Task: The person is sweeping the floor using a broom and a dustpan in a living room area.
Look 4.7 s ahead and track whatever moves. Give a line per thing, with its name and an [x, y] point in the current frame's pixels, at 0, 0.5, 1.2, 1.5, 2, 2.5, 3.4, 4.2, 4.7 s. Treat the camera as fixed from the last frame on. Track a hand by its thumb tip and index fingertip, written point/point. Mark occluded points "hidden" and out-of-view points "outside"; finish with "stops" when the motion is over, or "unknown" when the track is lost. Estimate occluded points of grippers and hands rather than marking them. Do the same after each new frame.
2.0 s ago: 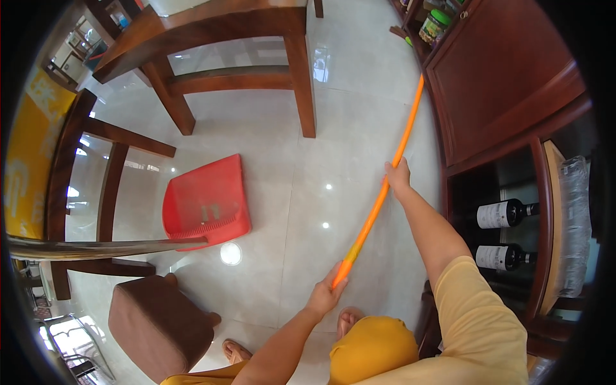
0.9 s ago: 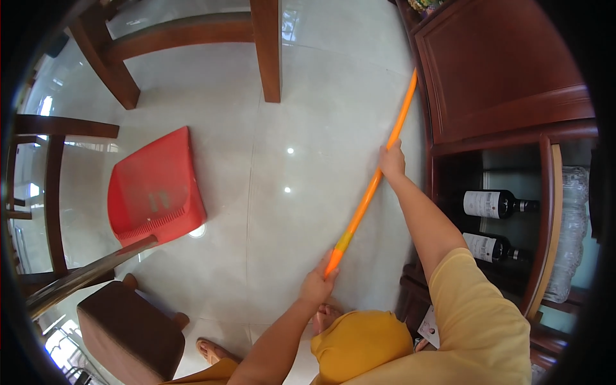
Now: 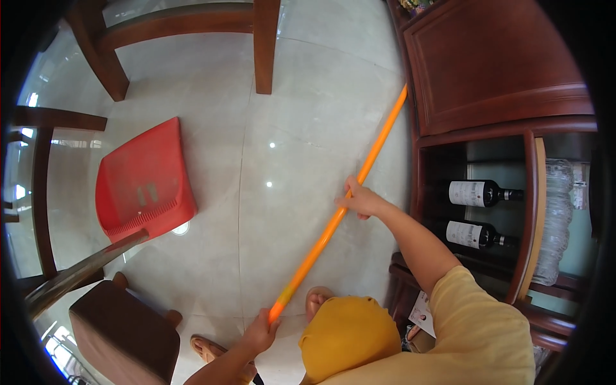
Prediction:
orange-handled broom with green head: [363, 173] [343, 217] [322, 267] [317, 290] [303, 318] [278, 345] outside [292, 312] [306, 316]
left hand: [278, 321]/[270, 314] [244, 371]/[240, 361] [226, 379]/[220, 370] outside/[208, 382] outside outside unknown
right hand: [338, 201]/[350, 191] [305, 264]/[319, 250] [285, 299]/[299, 283] [273, 326]/[287, 317] [245, 364]/[260, 354] outside outside [262, 331]/[266, 331] [282, 327]/[282, 329]

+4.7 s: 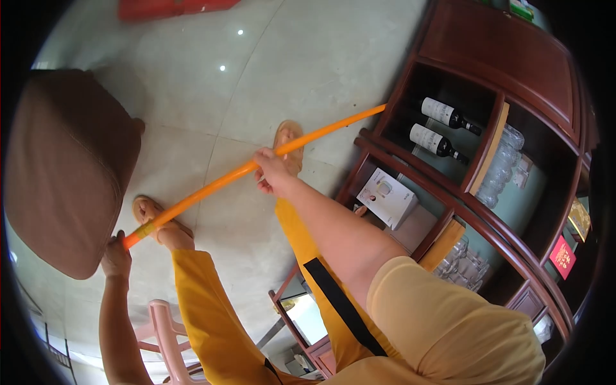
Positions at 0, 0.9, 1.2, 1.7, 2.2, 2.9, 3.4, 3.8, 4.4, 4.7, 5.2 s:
orange-handled broom with green head: [284, 149] [260, 172] [255, 178] [258, 171] [211, 207] outside hidden [499, 335] [487, 325] [475, 360] [447, 382]
red long-handled dustpan: [175, 7] [175, 7] [175, 7] [175, 7] [175, 7] [175, 7] [175, 7] [175, 7] [175, 7] [175, 7] outside
left hand: [120, 245]/[119, 240] [65, 290]/[60, 278] [68, 316]/[60, 303] [88, 365]/[80, 356] unknown
right hand: [257, 157]/[254, 160] [171, 208]/[170, 214] [160, 226]/[160, 233] [156, 269]/[158, 275] [112, 360]/[116, 360] unknown

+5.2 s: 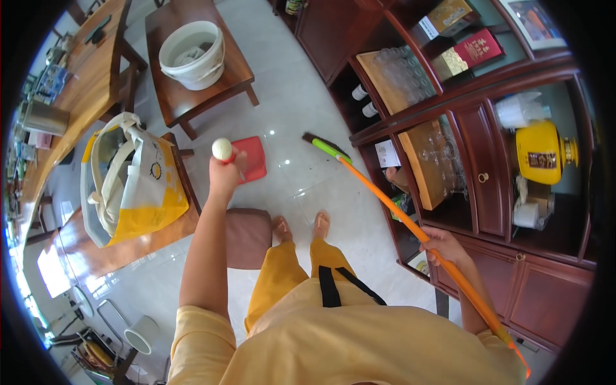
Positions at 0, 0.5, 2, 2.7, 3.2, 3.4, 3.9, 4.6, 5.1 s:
orange-handled broom with green head: [399, 214] [405, 222] [388, 231] [404, 221] [390, 230] [394, 225] [380, 238] [391, 227] [397, 227]
red long-handled dustpan: [244, 160] [277, 176] [277, 179] stops
left hand: [245, 157]/[239, 156] [257, 196]/[259, 193] [261, 201]/[264, 196] [257, 201]/[261, 196] [259, 199]/[263, 195] [260, 198]/[263, 192] [255, 197]/[259, 188] [245, 205]/[248, 196] [247, 201]/[248, 192]
right hand: [425, 246]/[419, 231] [430, 255]/[424, 242] [419, 263]/[410, 261] [416, 238]/[413, 241] [424, 265]/[412, 265] [418, 254]/[406, 254] [412, 271]/[399, 272] [404, 247]/[400, 246] [410, 243]/[404, 244]

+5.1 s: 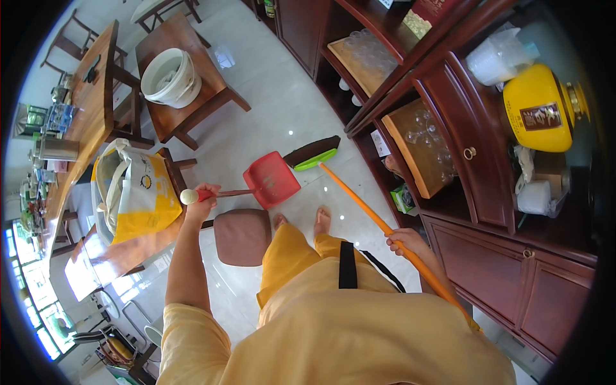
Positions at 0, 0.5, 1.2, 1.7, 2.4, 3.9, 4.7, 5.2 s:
orange-handled broom with green head: [376, 219] [383, 218] [393, 213] [390, 219] [394, 230] [397, 254] [403, 266] [405, 259]
red long-handled dustpan: [270, 181] [278, 181] [280, 182] [281, 183] [284, 177] [297, 176] [294, 175] [303, 177]
left hand: [216, 201]/[215, 193] [217, 203]/[216, 193] [230, 192]/[231, 184] [229, 198]/[229, 190] [231, 186]/[231, 177] [242, 177]/[244, 169] [244, 182]/[246, 175] [238, 191]/[238, 184]
right hand: [391, 237]/[386, 238] [399, 238]/[395, 239] [411, 238]/[407, 237] [403, 244]/[403, 244] [405, 259]/[404, 258] [406, 287]/[407, 287] [412, 306]/[410, 303] [420, 299]/[417, 298]

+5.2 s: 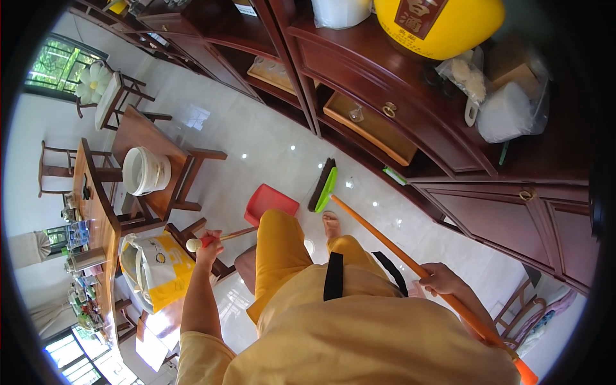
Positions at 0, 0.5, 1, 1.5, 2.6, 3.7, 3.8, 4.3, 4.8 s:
orange-handled broom with green head: [392, 245] [390, 235] [384, 229] [371, 227] [291, 278] [316, 279] [313, 276] [319, 279] [317, 281]
red long-handled dustpan: [269, 206] [269, 207] [262, 210] [255, 215] [234, 251] [222, 236] [225, 234] [224, 233] [229, 231]
left hand: [220, 241]/[218, 236] [218, 260]/[214, 254] [216, 265]/[211, 258] [213, 263]/[210, 256] [216, 256]/[214, 252] [214, 238]/[212, 238] [220, 237]/[217, 236] [218, 232]/[215, 233] [220, 231]/[216, 231]
right hand: [422, 282]/[421, 281] [426, 271]/[427, 270] [427, 263]/[426, 262] [418, 263]/[414, 259] [339, 321]/[337, 305] [351, 320]/[351, 315] [343, 309]/[342, 305] [359, 327]/[356, 319] [353, 328]/[353, 320]

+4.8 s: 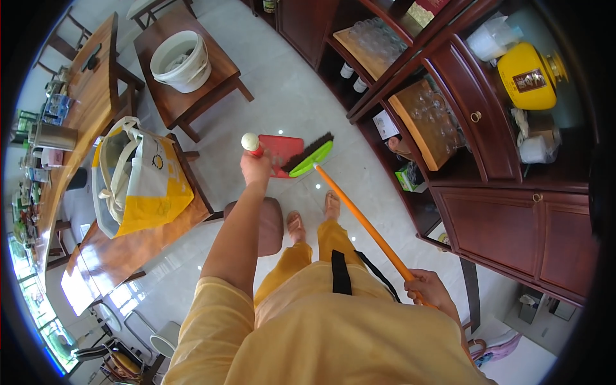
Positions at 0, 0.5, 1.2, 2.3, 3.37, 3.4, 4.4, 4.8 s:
orange-handled broom with green head: [373, 233] [372, 214] [372, 248] [392, 244] [411, 263] [411, 260] [414, 259] [395, 248]
red long-handled dustpan: [278, 156] [281, 159] [286, 165] [303, 178] [313, 178] [313, 178] [317, 176] [323, 178]
left hand: [266, 152]/[262, 150] [268, 152]/[265, 150] [260, 148]/[257, 146] [298, 175]/[295, 171] [305, 182]/[304, 179] [305, 183]/[304, 179] [303, 183]/[301, 181] [300, 183]/[298, 181]
right hand: [407, 285]/[402, 279] [403, 257]/[395, 243] [405, 294]/[400, 271] [436, 293]/[432, 274] [443, 312]/[440, 296] [443, 311]/[439, 295] [447, 299]/[440, 285] [416, 280]/[406, 275]

